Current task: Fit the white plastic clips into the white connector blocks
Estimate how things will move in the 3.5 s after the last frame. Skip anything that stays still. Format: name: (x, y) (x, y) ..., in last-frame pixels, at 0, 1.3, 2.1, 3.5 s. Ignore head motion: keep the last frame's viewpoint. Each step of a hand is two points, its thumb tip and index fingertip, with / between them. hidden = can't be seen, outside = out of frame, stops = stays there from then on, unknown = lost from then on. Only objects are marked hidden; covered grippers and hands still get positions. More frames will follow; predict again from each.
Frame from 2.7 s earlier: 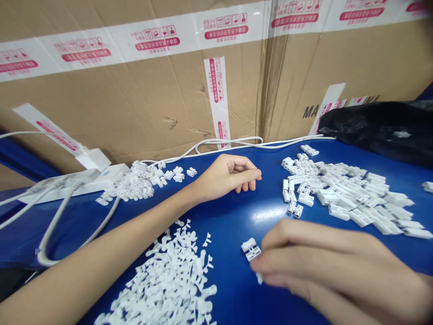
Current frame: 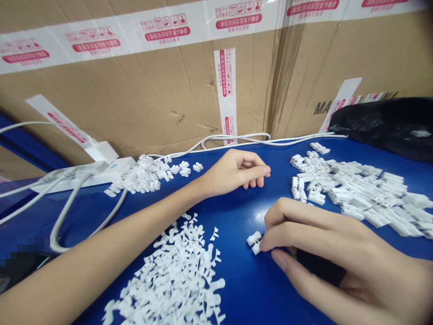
white connector block with clips: (256, 242) (255, 190) (250, 182) hidden
left hand: (275, 173)/(271, 179) (282, 172)/(270, 187) (280, 189)/(266, 185) (237, 166)/(242, 166)
right hand: (282, 261)/(259, 255) (273, 217)/(257, 194) (284, 175)/(282, 169) (287, 190)/(265, 187)

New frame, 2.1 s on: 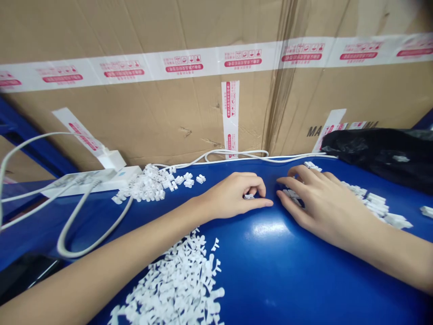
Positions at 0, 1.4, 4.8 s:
left hand: (276, 204)/(264, 200) (237, 180)/(242, 180) (251, 173)/(250, 183)
right hand: (280, 191)/(278, 186) (282, 206)/(263, 202) unknown

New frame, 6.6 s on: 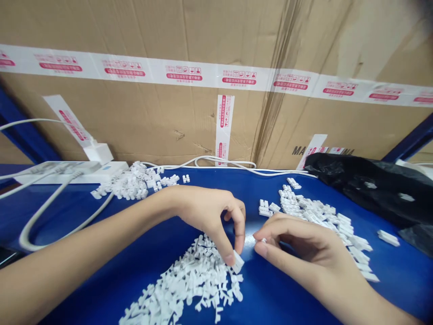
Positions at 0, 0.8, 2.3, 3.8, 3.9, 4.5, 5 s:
white connector block: (237, 262) (244, 244) (247, 230) (249, 219) (249, 219) (251, 225) (252, 220)
small white plastic clip: (264, 241) (256, 232) hidden hidden hidden hidden hidden
left hand: (236, 270)/(240, 257) (245, 263)/(242, 237) (253, 247)/(242, 227) (250, 226)/(249, 220) (250, 227)/(250, 220) (248, 230)/(253, 226) (248, 229)/(252, 220)
right hand: (257, 242)/(255, 245) (264, 236)/(247, 235) (257, 230)/(243, 232) (256, 221)/(245, 213) (254, 220)/(246, 218) (250, 227)/(249, 236) (256, 225)/(243, 218)

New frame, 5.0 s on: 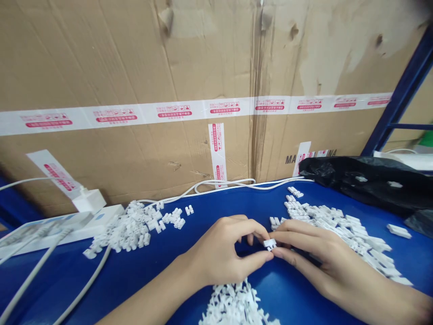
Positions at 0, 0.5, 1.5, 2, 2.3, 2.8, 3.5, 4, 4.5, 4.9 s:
white connector block: (270, 245) (269, 247) (257, 231) (245, 224) (255, 225) (259, 229) (264, 236) stops
small white plastic clip: hidden hidden hidden hidden hidden (277, 262) (269, 255) (267, 245) stops
left hand: (269, 257)/(271, 245) (268, 255)/(263, 257) (260, 238)/(256, 236) (252, 230)/(243, 227) (260, 226)/(252, 229) (268, 231)/(258, 233) (270, 238)/(265, 238) (270, 240)/(265, 234) (271, 240)/(263, 237) (273, 242)/(265, 238)
right hand: (277, 251)/(261, 245) (279, 252)/(260, 245) (287, 253)/(272, 236) outside/(259, 323) outside (284, 266)/(265, 257) (278, 256)/(271, 260) (275, 246)/(265, 248) (274, 244)/(271, 252) (274, 245)/(271, 253)

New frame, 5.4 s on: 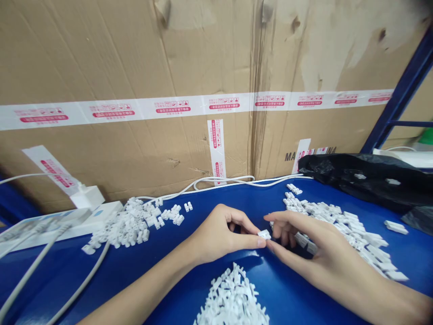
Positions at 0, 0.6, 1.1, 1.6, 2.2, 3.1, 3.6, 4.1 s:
white connector block: (265, 235) (268, 244) (267, 243) (250, 215) hidden hidden hidden hidden
white connector block: hidden hidden hidden hidden hidden (242, 254) (240, 257) (238, 269)
left hand: (273, 246)/(263, 239) (276, 260)/(266, 244) (275, 255)/(268, 242) (259, 218)/(254, 213) (174, 215)/(177, 219) (250, 284)/(244, 266) (253, 292)/(245, 287) (247, 286)/(241, 281)
right hand: (271, 239)/(265, 230) (269, 246)/(274, 259) (268, 248)/(277, 258) (278, 230)/(266, 222) (275, 233)/(279, 238) (239, 239)/(233, 250) (242, 252)/(238, 262) (243, 263)/(236, 273)

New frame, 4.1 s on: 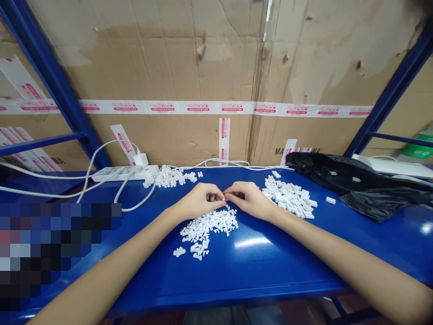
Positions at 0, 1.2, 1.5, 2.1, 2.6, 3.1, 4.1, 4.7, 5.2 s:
left hand: (227, 203)/(224, 204) (223, 197)/(223, 199) (223, 196)/(223, 199) (227, 202)/(226, 199) (228, 204)/(225, 202) (226, 204)/(224, 204) (226, 203)/(224, 204) (227, 200)/(223, 204) (216, 194)/(230, 198)

